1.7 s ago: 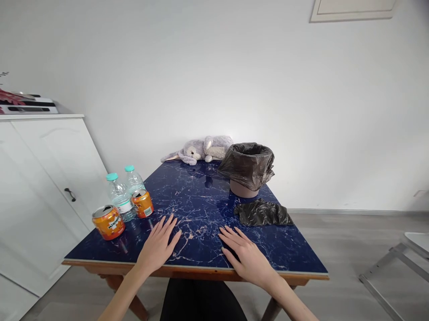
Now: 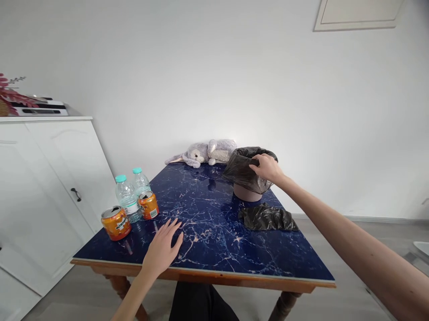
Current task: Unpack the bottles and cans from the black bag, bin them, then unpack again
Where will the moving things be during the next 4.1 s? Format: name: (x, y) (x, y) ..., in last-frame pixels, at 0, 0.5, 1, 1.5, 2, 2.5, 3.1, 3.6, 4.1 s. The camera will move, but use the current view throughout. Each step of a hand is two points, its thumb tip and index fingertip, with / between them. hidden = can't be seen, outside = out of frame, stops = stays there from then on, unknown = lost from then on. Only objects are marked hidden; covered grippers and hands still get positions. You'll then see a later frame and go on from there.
mauve plastic waste bin: (251, 177) (219, 189) (218, 203) stops
black bin liner: (249, 169) (219, 183) (218, 195) stops
clear bottle with teal cap: (141, 185) (141, 185) (141, 185) (143, 188) (168, 137) (209, 174) hidden hidden hidden
clear bottle with teal cap: (127, 199) (127, 199) (127, 199) (127, 199) (127, 199) (127, 199) (126, 205) (164, 146) (229, 184)
left hand: (183, 236)/(182, 223) (182, 237)/(182, 225) (173, 235)/(177, 229) (144, 172)/(138, 167) (159, 124)/(157, 115) (211, 168)/(211, 163) (132, 188)/(125, 179) (148, 131)/(145, 125) (186, 154)/(183, 151)
right hand: (252, 165)/(252, 159) (229, 182)/(227, 175) (255, 196)/(252, 191) (252, 235)/(248, 238) (252, 235)/(247, 239) stops

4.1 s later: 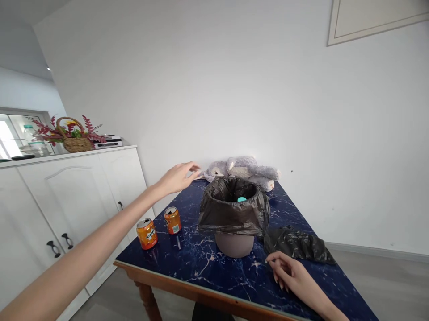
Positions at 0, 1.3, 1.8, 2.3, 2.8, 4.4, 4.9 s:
black bin liner: (235, 210) (235, 210) (235, 210) (235, 210) (233, 210) (232, 223) (239, 230)
orange soda can: (147, 234) (147, 234) (162, 192) (237, 198) (237, 198) (237, 198) hidden
left hand: (201, 173)/(200, 170) (176, 210)/(170, 195) (161, 191)/(154, 180) (214, 182)/(213, 174) (198, 185)/(204, 204) (163, 222)/(152, 222) (156, 262)/(157, 256)
right hand: (270, 260)/(266, 264) (269, 259)/(267, 264) (269, 259)/(266, 264) (269, 257)/(265, 262) (274, 210)/(259, 219) (320, 209)/(324, 227) (316, 256)/(310, 254)

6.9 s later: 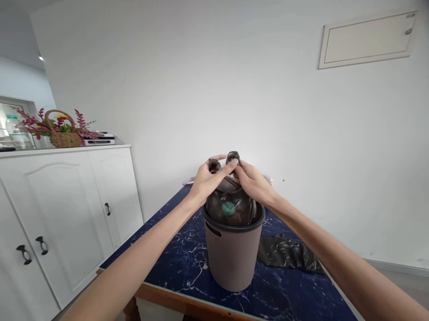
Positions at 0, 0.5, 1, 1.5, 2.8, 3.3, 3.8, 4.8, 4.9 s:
black bin liner: (230, 200) (230, 203) (226, 218) (231, 206) (233, 207) (230, 207) (228, 206) (232, 215) (232, 215)
left hand: (235, 163)/(229, 161) (213, 160)/(213, 167) (233, 179)/(236, 187) (230, 200)/(217, 177) (230, 181)/(232, 193) (223, 172)/(229, 186) (228, 168)/(234, 170) (206, 193)/(204, 198) (203, 196)/(200, 202)
right hand: (229, 161)/(236, 174) (245, 157)/(244, 166) (204, 193)/(217, 193) (215, 168)/(211, 180) (257, 188)/(240, 195) (252, 180)/(236, 183) (244, 177)/(229, 173) (266, 211)/(253, 211) (270, 213)/(259, 216)

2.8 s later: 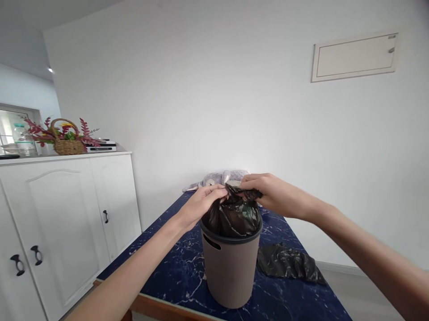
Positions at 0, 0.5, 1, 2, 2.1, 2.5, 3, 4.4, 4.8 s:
black bin liner: (233, 215) (230, 214) (228, 213) (232, 222) (233, 223) (231, 227) (225, 228) (280, 218) (283, 226)
left hand: (230, 189)/(232, 201) (224, 181)/(229, 194) (228, 177)/(234, 179) (207, 201)/(205, 205) (204, 203)/(201, 209) (202, 204)/(201, 208) (187, 227)/(192, 232) (188, 256)/(185, 267) (190, 256)/(188, 267)
right hand: (256, 196)/(239, 202) (251, 188)/(236, 190) (244, 186)/(229, 181) (265, 218)/(252, 219) (269, 221)/(258, 223) (250, 209)/(246, 206) (231, 220)/(230, 224) (293, 208)/(294, 208) (302, 221)/(304, 220)

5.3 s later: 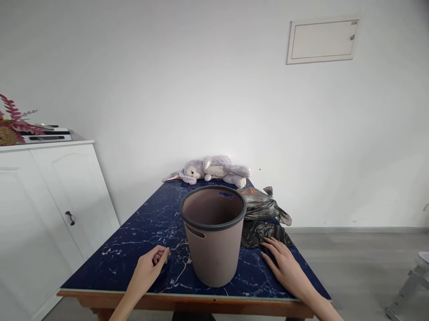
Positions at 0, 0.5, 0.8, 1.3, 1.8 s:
spare black trash bag: (265, 234) (263, 238) (264, 243) (263, 253) (270, 262)
right hand: (263, 255)/(260, 244) (267, 253)/(264, 244) (279, 249)/(282, 233) (275, 290)/(268, 284) (283, 256)/(284, 250)

